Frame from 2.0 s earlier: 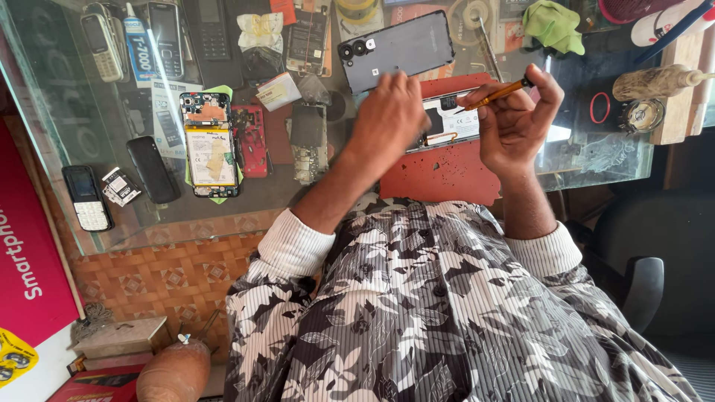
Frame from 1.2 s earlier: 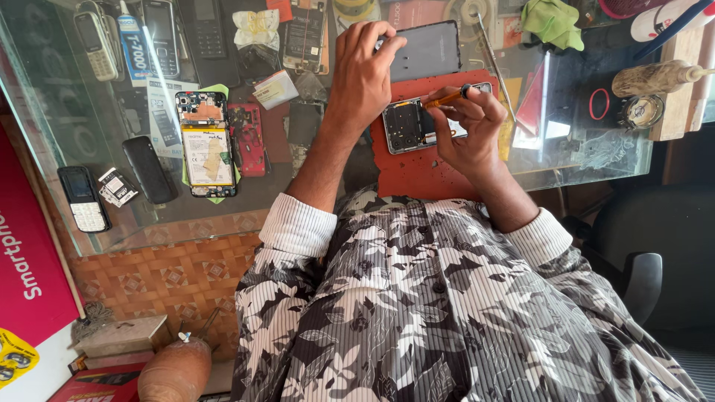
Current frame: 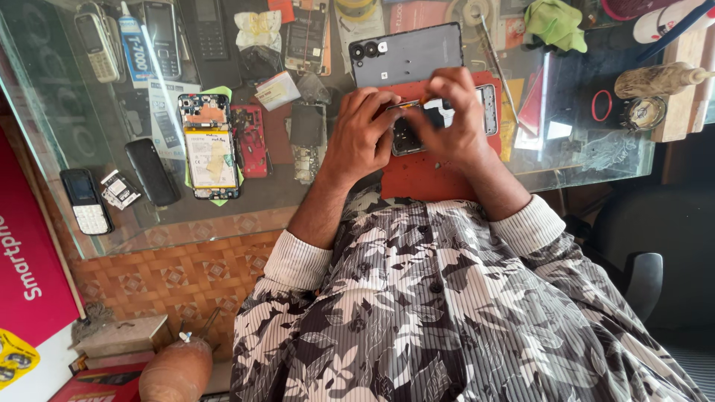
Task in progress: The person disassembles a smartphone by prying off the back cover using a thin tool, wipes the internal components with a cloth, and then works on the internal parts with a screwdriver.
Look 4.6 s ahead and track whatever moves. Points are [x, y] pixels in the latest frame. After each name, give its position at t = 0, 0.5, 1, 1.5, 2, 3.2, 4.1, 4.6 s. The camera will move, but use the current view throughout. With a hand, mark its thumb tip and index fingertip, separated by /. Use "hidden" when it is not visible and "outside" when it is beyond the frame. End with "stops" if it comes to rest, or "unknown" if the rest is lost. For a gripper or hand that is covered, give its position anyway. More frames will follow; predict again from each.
orange precision screwdriver: [411, 103] [410, 102] [435, 84] [463, 78] [436, 90] [408, 101] [416, 96] [460, 71]
left hand: [388, 127]/[400, 110] [386, 127]/[400, 108] [407, 116]/[402, 104] [422, 99]/[414, 94] [395, 133]/[376, 86] [404, 166]/[377, 98] [399, 135]/[384, 111] [403, 91]/[398, 90]
right hand: [414, 104]/[435, 79] [431, 103]/[436, 79] [427, 94]/[450, 55] [448, 86]/[495, 45] [427, 102]/[463, 74] [410, 111]/[418, 92] [415, 102]/[433, 76] [445, 82]/[487, 48]

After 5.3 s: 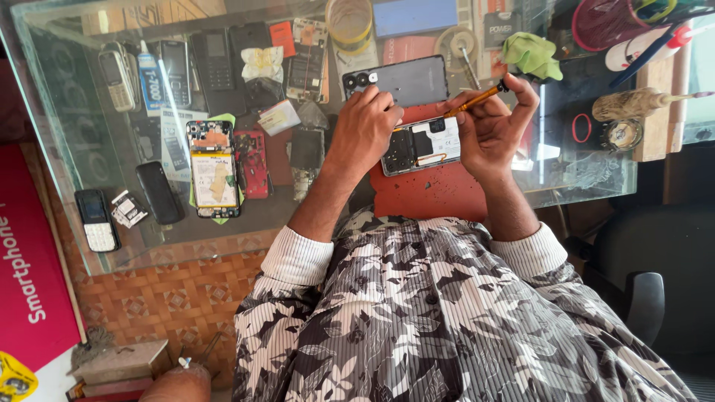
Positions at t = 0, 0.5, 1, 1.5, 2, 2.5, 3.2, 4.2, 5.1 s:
orange precision screwdriver: [478, 99] [488, 103] [495, 101] [460, 108] [419, 117] [399, 126] [384, 135] stops
left hand: [394, 118]/[394, 116] [390, 113]/[385, 119] [380, 83]/[382, 79] [394, 98]/[382, 89] [376, 141]/[365, 112] [395, 191]/[364, 122] [395, 187]/[364, 121] [397, 187]/[359, 118] [395, 186]/[359, 116]
right hand: [459, 111]/[505, 81] [471, 112]/[519, 79] [476, 112]/[527, 82] [448, 120]/[486, 87] [406, 130]/[437, 110] [394, 134]/[412, 117] [382, 141]/[392, 126] [391, 139]/[394, 123] [389, 141]/[394, 129]

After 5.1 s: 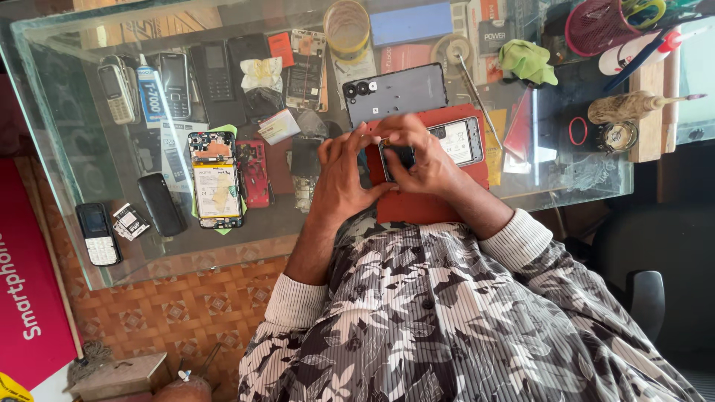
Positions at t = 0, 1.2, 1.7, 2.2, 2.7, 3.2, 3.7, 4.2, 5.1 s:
orange precision screwdriver: [388, 140] [389, 131] [405, 120] [452, 98] [411, 136] [393, 153] [391, 144] [389, 147] [379, 186]
left hand: [396, 190]/[360, 122] [398, 189]/[358, 120] [397, 181]/[363, 124] [396, 122]/[381, 95] [398, 192]/[369, 125] [396, 186]/[366, 122] [395, 185]/[364, 121] [394, 184]/[361, 120] [372, 172]/[365, 119]
right hand: [390, 147]/[396, 135] [388, 133]/[394, 112] [406, 129]/[419, 102] [439, 110]/[479, 82] [404, 148]/[428, 125] [396, 157]/[400, 146] [386, 151]/[391, 134] [389, 150]/[393, 134] [391, 187]/[366, 176]

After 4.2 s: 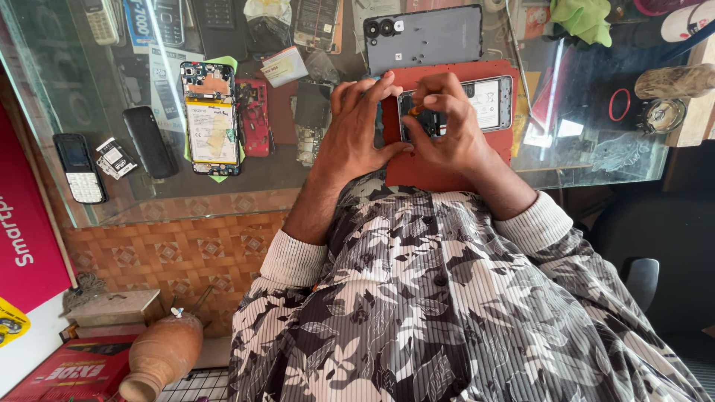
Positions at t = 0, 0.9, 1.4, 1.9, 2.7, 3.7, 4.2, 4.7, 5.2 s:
orange precision screwdriver: [417, 109] [397, 153] [440, 100] [433, 101] [426, 101] [514, 85] [539, 92] [466, 104] [437, 110]
left hand: [413, 152]/[388, 74] [390, 136]/[393, 74] [412, 146]/[388, 74] [411, 147]/[389, 74] [411, 146]/[394, 77] [397, 108]/[392, 101] [408, 67]/[404, 60] [411, 127]/[398, 72] [414, 148]/[395, 82]
right hand: [414, 113]/[426, 95] [409, 155]/[385, 140] [432, 109]/[466, 76] [426, 109]/[456, 90] [409, 108]/[435, 91] [491, 90]/[542, 72] [514, 96]/[574, 80] [451, 114]/[494, 97] [426, 119]/[459, 100]

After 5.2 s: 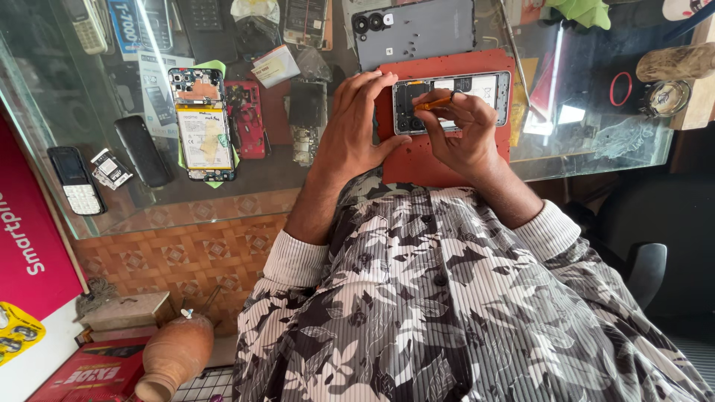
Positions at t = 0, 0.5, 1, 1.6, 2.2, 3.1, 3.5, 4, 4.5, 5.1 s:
orange precision screwdriver: [433, 104] [417, 113] hidden hidden [442, 97] [526, 81] [457, 89] [428, 96] [415, 111] [419, 101]
left hand: [412, 143]/[390, 77] [409, 144]/[381, 80] [333, 184]/[292, 147] [417, 132]/[396, 70] [432, 132]/[413, 69] [413, 61]/[408, 55] [395, 92]/[394, 57] [414, 135]/[391, 74] stops
right hand: [423, 113]/[454, 93] [404, 124]/[412, 118] [333, 189]/[314, 176] [420, 125]/[416, 99] [445, 99]/[465, 74] [501, 94]/[561, 61] [445, 102]/[486, 75] [419, 108]/[444, 92] [415, 116]/[422, 102] [417, 108]/[431, 92]

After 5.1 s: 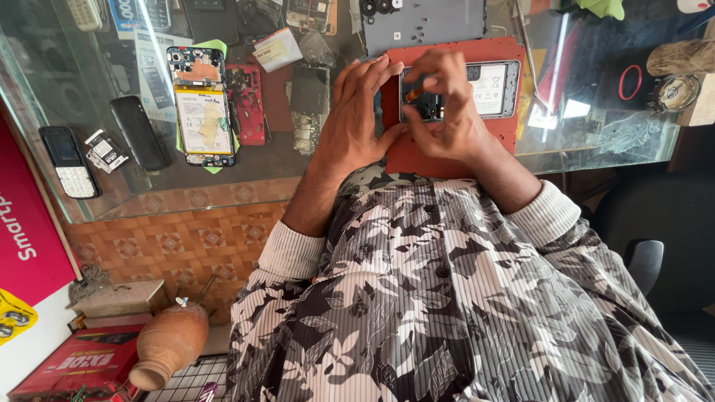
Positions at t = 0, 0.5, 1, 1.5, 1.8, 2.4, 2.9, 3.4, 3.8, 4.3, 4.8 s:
orange precision screwdriver: [416, 93] [412, 99] [450, 72] [529, 79] [514, 80] [431, 102] [418, 121] [411, 116] [418, 109] stops
left hand: [411, 128]/[387, 62] [409, 127]/[387, 62] [403, 106]/[395, 97] [405, 94]/[396, 81] [403, 42]/[406, 26] [412, 131]/[391, 63] [413, 127]/[393, 64] [408, 127]/[394, 65] [411, 127]/[393, 64] [412, 130]/[393, 60] [411, 124]/[391, 62]
right hand: [413, 100]/[428, 83] [415, 104]/[426, 87] [443, 83]/[472, 57] [503, 86]/[565, 64] [492, 91]/[551, 63] [423, 113]/[452, 93] [407, 126]/[418, 117] [414, 121]/[420, 110] [412, 117]/[429, 97] [405, 120]/[413, 104] [405, 121]/[415, 102]

